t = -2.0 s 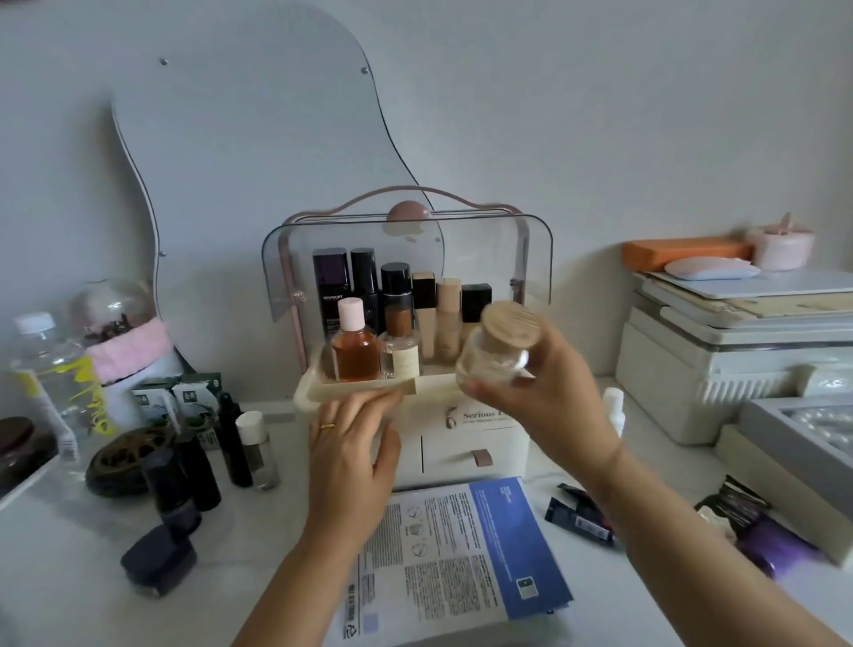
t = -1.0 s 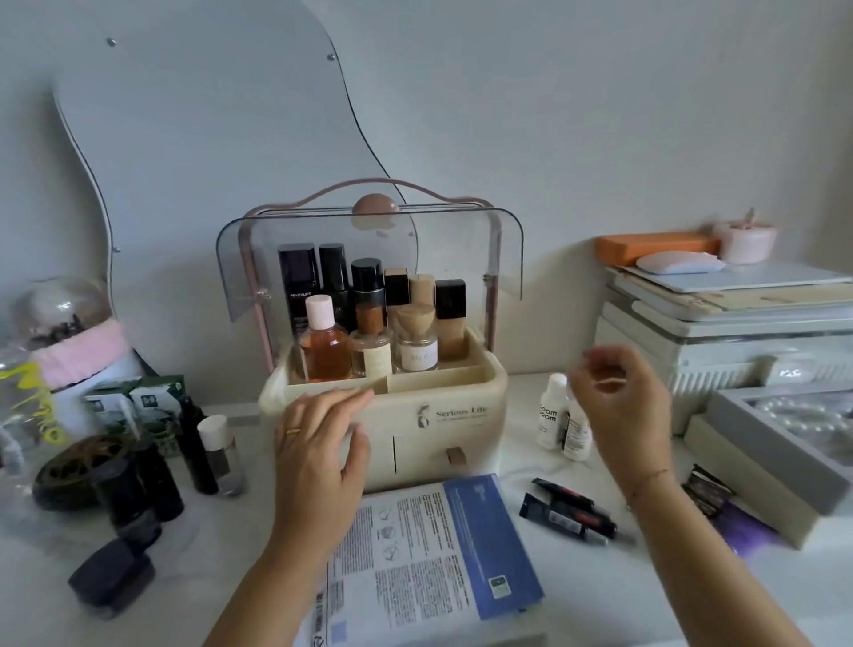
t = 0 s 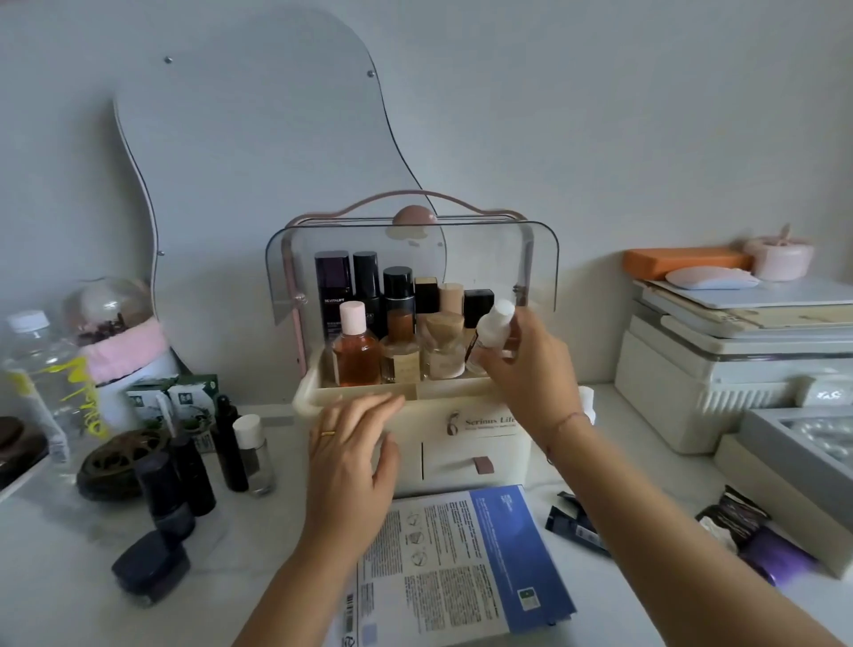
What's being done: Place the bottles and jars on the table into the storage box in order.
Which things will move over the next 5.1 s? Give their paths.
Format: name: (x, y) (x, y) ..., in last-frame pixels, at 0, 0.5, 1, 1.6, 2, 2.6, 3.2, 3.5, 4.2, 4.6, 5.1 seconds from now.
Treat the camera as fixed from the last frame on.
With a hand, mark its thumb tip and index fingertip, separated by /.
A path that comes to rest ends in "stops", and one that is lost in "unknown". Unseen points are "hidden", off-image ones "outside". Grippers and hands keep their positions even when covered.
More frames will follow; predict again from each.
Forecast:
glass jar with wooden lid: (444, 345) (444, 345) (444, 345) (444, 345) (444, 345) (444, 345) (439, 347) (435, 347) (433, 331) stops
small white bottle: (490, 335) (471, 336) (469, 323) (469, 323) (469, 323) (469, 323) (473, 331) (470, 331) (502, 320) stops
small white bottle with black lettering: (585, 404) (585, 404) (585, 404) (585, 404) (585, 404) (585, 404) (585, 404) (585, 404) (586, 424) (561, 375) (492, 318)
left hand: (387, 430)/(397, 395) (386, 429)/(398, 396) (359, 351)/(329, 322) (366, 338)/(344, 338) (362, 336)/(335, 335) (378, 346)/(327, 309) (445, 326)/(444, 297) (438, 323)/(438, 305) (473, 382)/(473, 357) (537, 424)/(521, 354) (499, 335)/(477, 305)
right hand: (476, 347)/(494, 331) (479, 345)/(485, 332) (485, 353)/(494, 325) (393, 356)/(396, 302) (380, 354)/(391, 302) (470, 355)/(490, 307) (485, 349)/(483, 343) (481, 350)/(479, 347) (560, 423)/(575, 414) (522, 376)/(531, 371) (515, 344)/(526, 324)

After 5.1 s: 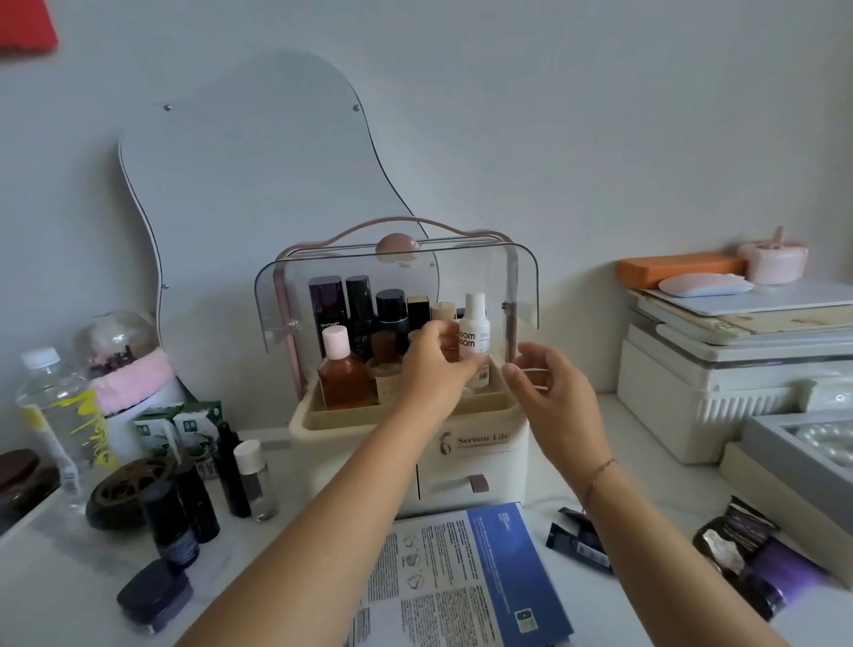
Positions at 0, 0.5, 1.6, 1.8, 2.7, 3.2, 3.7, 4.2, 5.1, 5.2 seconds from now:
small white bottle with black lettering: (475, 339) (476, 343) (454, 344) (472, 346) (484, 356) (477, 353) stops
thick black cylindrical bottle: (168, 524) (168, 524) (168, 524) (168, 524) (168, 524) (168, 524) (168, 524) (167, 517) (314, 383) (323, 383)
slim black bottle: (197, 502) (197, 502) (197, 502) (197, 502) (197, 502) (197, 502) (197, 502) (199, 501) (346, 375) (354, 375)
left hand: (489, 353)/(467, 324) (484, 356)/(464, 334) (435, 371)/(435, 342) (454, 375)/(461, 337) (459, 379)/(466, 341) (427, 393)/(434, 357) (203, 521)/(162, 492) (212, 492)/(190, 491) (356, 381)/(340, 342) (361, 377)/(349, 336)
right hand: (504, 362)/(515, 341) (490, 379)/(483, 355) (455, 355)/(472, 348) (465, 351)/(485, 355) (485, 349)/(500, 343) (473, 346)/(496, 323) (382, 563)/(381, 542) (379, 565)/(377, 544) (340, 395)/(336, 357) (346, 394)/(345, 364)

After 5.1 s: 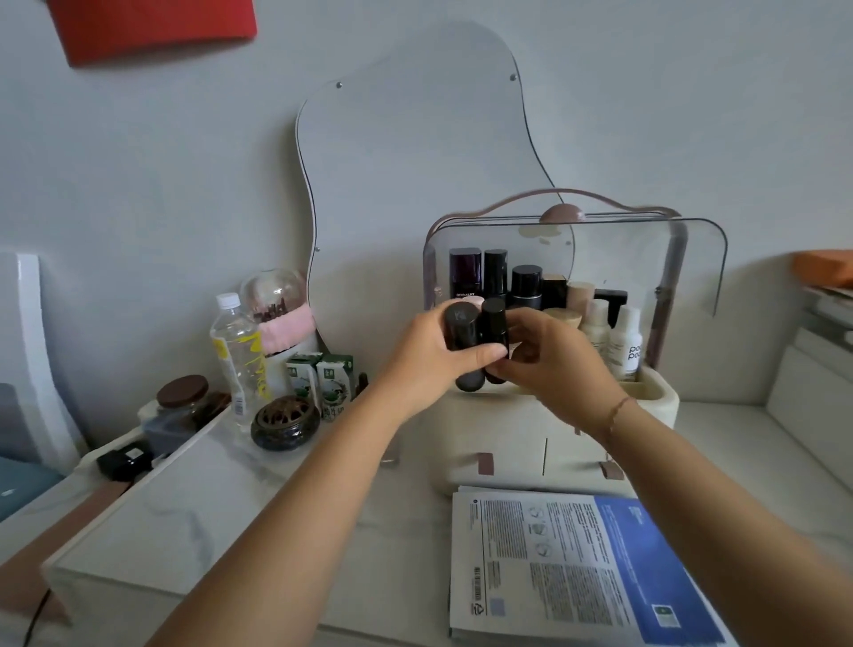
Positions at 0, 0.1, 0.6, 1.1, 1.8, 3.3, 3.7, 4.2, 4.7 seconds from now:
slim black bottle: (494, 341) (497, 343) (480, 359) stops
dark dropper bottle: (363, 383) (363, 383) (363, 383) (362, 418) (351, 423) (527, 346) (536, 353) (589, 344) (603, 354)
clear bottle with white cap: (389, 452) (389, 452) (389, 452) (389, 452) (383, 428) (567, 347) (613, 353) (631, 357) (636, 357)
left hand: (504, 348)/(492, 309) (506, 346)/(494, 306) (473, 364)/(461, 325) (376, 424)/(361, 379) (377, 436)/(373, 394) (554, 332)/(519, 291) (572, 337)/(535, 295) (625, 342)/(588, 299) (623, 353)/(602, 299)
right hand: (485, 360)/(483, 324) (487, 361)/(487, 332) (482, 381)/(482, 371) (395, 438)/(391, 400) (373, 431)/(371, 416) (558, 342)/(561, 331) (605, 354)/(613, 348) (617, 363)/(628, 357) (627, 385)/(640, 357)

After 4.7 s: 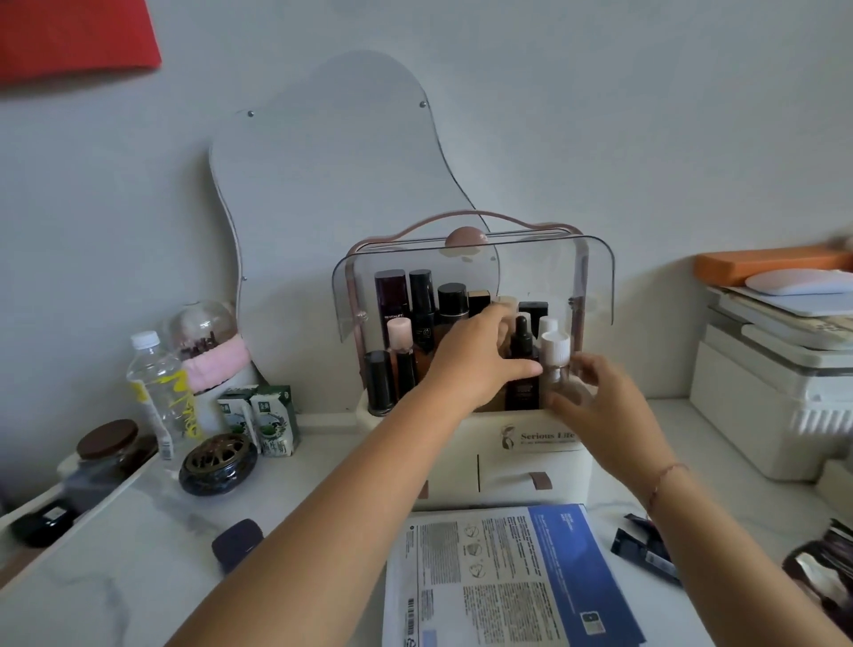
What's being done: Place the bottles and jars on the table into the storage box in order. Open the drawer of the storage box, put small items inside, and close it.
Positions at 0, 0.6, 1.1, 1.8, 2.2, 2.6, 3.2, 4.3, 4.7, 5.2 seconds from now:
squat dark purple jar: (237, 546) (243, 547) (438, 469) (474, 402) (447, 385) (444, 397) stops
cream drawer with brown tab: (449, 478) (449, 478) (449, 478) (449, 478) (449, 478) (449, 478) (449, 478) (403, 537) (409, 562) (401, 600)
left hand: (540, 365)/(520, 313) (271, 562)/(248, 516) (469, 507)/(439, 413) (447, 419)/(443, 377) (383, 396)/(364, 372) (392, 396)/(383, 367) (374, 454)/(366, 445) (405, 539)/(414, 552) (416, 565)/(424, 575) (393, 582)/(392, 587)
right hand: (547, 395)/(559, 367) (420, 546)/(412, 510) (444, 512)/(440, 412) (455, 422)/(470, 372) (442, 399)/(445, 365) (460, 402)/(455, 385) (541, 507)/(522, 483) (457, 592)/(442, 550) (482, 578)/(498, 552) (478, 634)/(492, 534)

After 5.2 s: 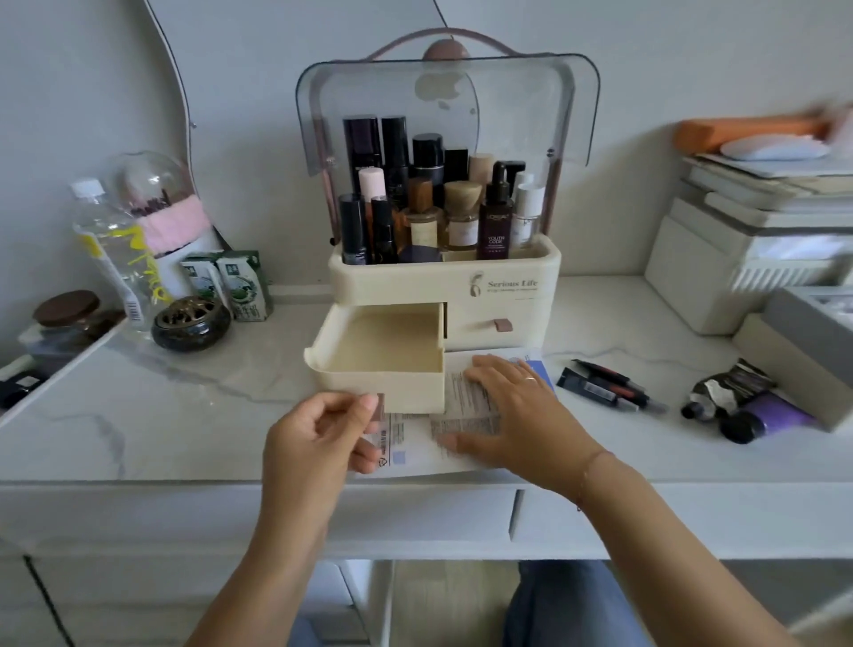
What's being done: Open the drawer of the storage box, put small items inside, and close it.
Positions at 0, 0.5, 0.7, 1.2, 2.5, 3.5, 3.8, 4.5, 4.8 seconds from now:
cream drawer with brown tab: (377, 382) (387, 382) (387, 382) (387, 382) (387, 382) (384, 331) (389, 324) (397, 323) (397, 323)
bunch of small dark makeup tubes: (606, 386) (586, 380) (587, 374) (562, 295) (396, 372) (385, 312) hidden hidden hidden
left hand: (369, 393)/(369, 399) (329, 352)/(310, 334) (337, 356)/(327, 337) (347, 362)/(334, 339) (349, 358)/(344, 316) (368, 330)/(334, 301) (373, 320)/(338, 299) (497, 436)/(487, 379) (487, 430)/(486, 377)
right hand: (442, 432)/(457, 366) (573, 390)/(585, 361) (577, 382)/(582, 362) (525, 288)/(526, 288) (387, 358)/(368, 332) (433, 328)/(449, 340) (447, 320)/(456, 345) (501, 323)/(512, 326) (495, 330)/(508, 323)

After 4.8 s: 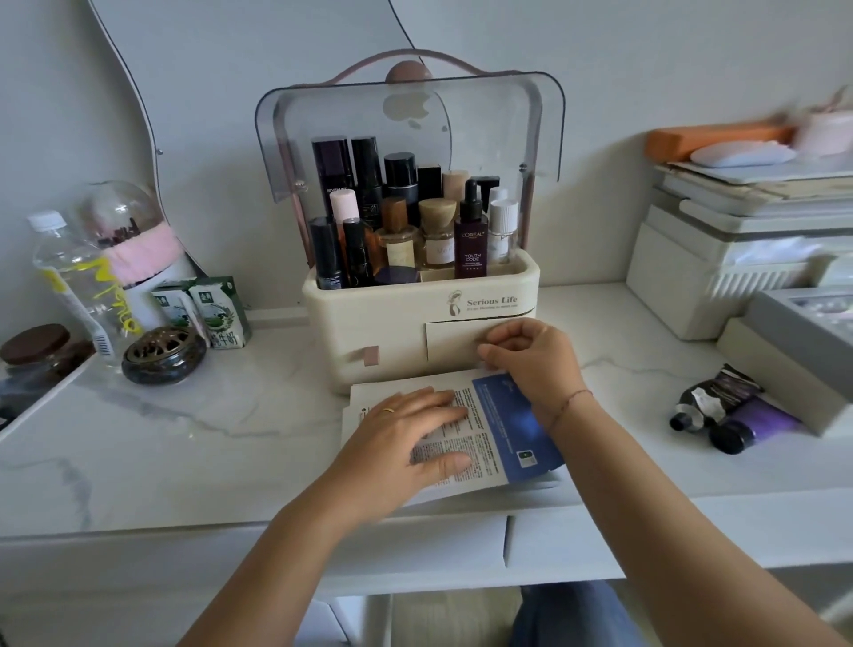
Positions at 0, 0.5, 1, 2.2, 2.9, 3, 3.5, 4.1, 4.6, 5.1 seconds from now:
cream drawer with brown tab: (481, 343) (498, 388) (509, 402) stops
purple tube with black cap: (753, 426) (753, 426) (753, 426) (638, 370) (557, 259) (499, 309) (478, 374) stops
crumpled dark tube with white label: (713, 399) (713, 399) (713, 399) (612, 341) (597, 362) (599, 360) (606, 352) (611, 345) (523, 348) (513, 363)
left hand: (471, 456)/(470, 399) (445, 433)/(407, 427) (455, 417)/(452, 354) (480, 399)/(480, 361) (487, 395)/(451, 326) (482, 397)/(444, 325) (479, 404)/(455, 336) (479, 402)/(460, 345) (476, 404)/(453, 341) (458, 425)/(440, 360)
right hand: (477, 349)/(489, 342) (496, 421)/(511, 416) (576, 406)/(582, 409) (620, 366)/(641, 376) (536, 239)/(532, 234) (485, 298)/(483, 281) (519, 354)/(499, 346) (608, 348)/(615, 340) (517, 360)/(520, 340) (554, 422)/(552, 360)

